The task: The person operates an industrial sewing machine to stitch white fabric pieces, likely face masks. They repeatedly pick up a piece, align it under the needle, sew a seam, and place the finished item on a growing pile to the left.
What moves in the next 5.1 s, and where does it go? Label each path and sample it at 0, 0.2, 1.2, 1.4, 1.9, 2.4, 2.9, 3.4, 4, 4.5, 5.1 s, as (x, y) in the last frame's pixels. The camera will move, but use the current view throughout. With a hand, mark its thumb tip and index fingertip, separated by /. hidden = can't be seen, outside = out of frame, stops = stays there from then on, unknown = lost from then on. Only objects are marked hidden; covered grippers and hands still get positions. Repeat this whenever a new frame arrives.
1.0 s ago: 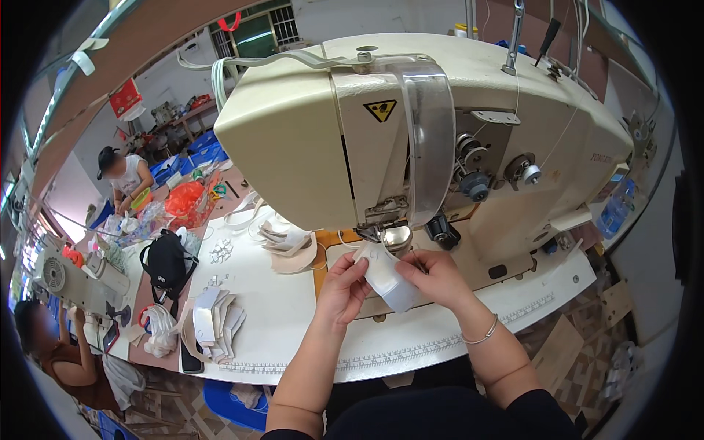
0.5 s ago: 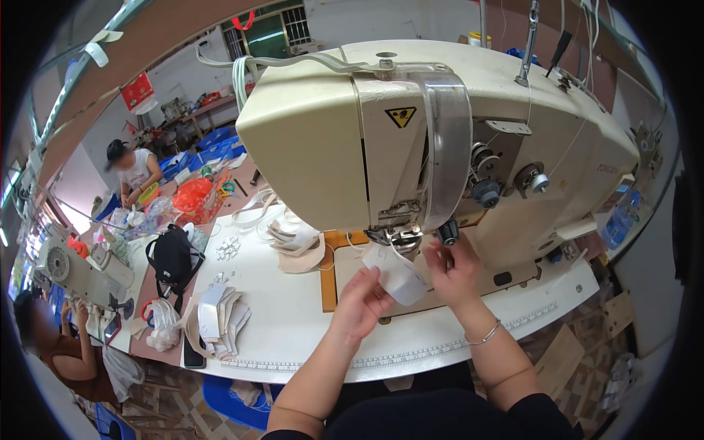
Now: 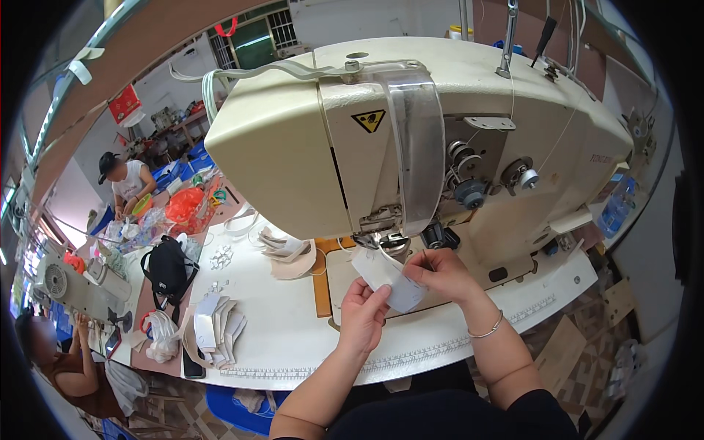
white fabric piece: (388, 279) (386, 277) (377, 270) (378, 271) (373, 263) (371, 254) (366, 252) (366, 248) (362, 248) (362, 247) (353, 252)
green-handled thread snips: (437, 268) (437, 273) (414, 277) (412, 272) (417, 268) (418, 267) (432, 268) (446, 262) hidden hidden hidden
left hand: (384, 288)/(378, 274) (386, 285)/(376, 270) (363, 258)/(362, 247) (367, 270)/(367, 264) (375, 276)/(369, 269) (361, 255)/(361, 249) (372, 258)/(366, 250) (368, 251)/(363, 244) (367, 250)/(360, 240) (361, 245)/(360, 237) (353, 256)/(352, 248)
right hand: (408, 263)/(410, 265) (435, 234)/(432, 237) (391, 283)/(395, 282) (389, 277)/(393, 277) (395, 272)/(397, 276) (396, 269)/(397, 275) (408, 262)/(408, 253) (422, 249)/(429, 237) (395, 263)/(389, 254) (395, 264)/(389, 251) (397, 270)/(388, 254)

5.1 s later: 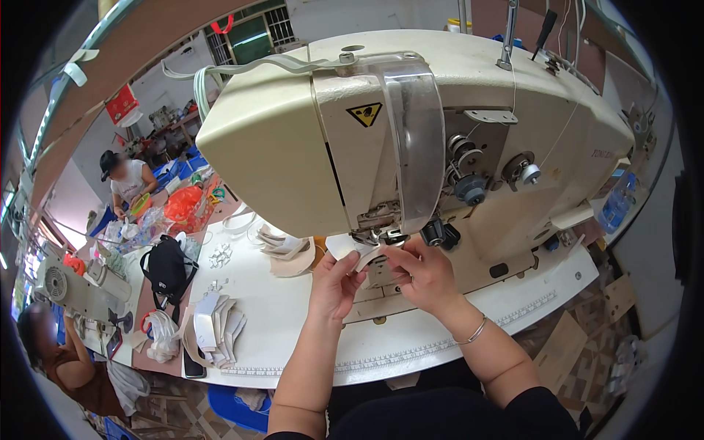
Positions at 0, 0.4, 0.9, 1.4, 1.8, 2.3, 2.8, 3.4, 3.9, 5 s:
white fabric piece: (352, 249) (350, 246) (358, 253) (367, 264) (370, 260) (367, 246) (348, 244) (312, 238) (295, 235) hidden
green-handled thread snips: hidden hidden (408, 281) (406, 271) (415, 282) (416, 282) (419, 291) (413, 305) (390, 313) (407, 285)
white fabric piece: (205, 321) (205, 321) (205, 321) (205, 321) (205, 321) (205, 321) (205, 321) (205, 321) (205, 321) (362, 266)
left hand: (353, 253)/(351, 245) (354, 248)/(353, 240) (353, 244)/(352, 235) (364, 284)/(368, 261) (364, 284)/(381, 273) (353, 263)/(368, 253) (353, 249)/(350, 231) (314, 259)/(295, 237) (300, 277)/(287, 268) (362, 242)/(366, 237)
right hand: (397, 267)/(388, 251) (399, 266)/(388, 245) (388, 276)/(388, 267) (384, 268)/(383, 276) (393, 267)/(394, 272) (395, 267)/(393, 273) (399, 277)/(396, 284) (393, 288)/(393, 293) (367, 302)/(368, 307) (387, 264)/(383, 275)

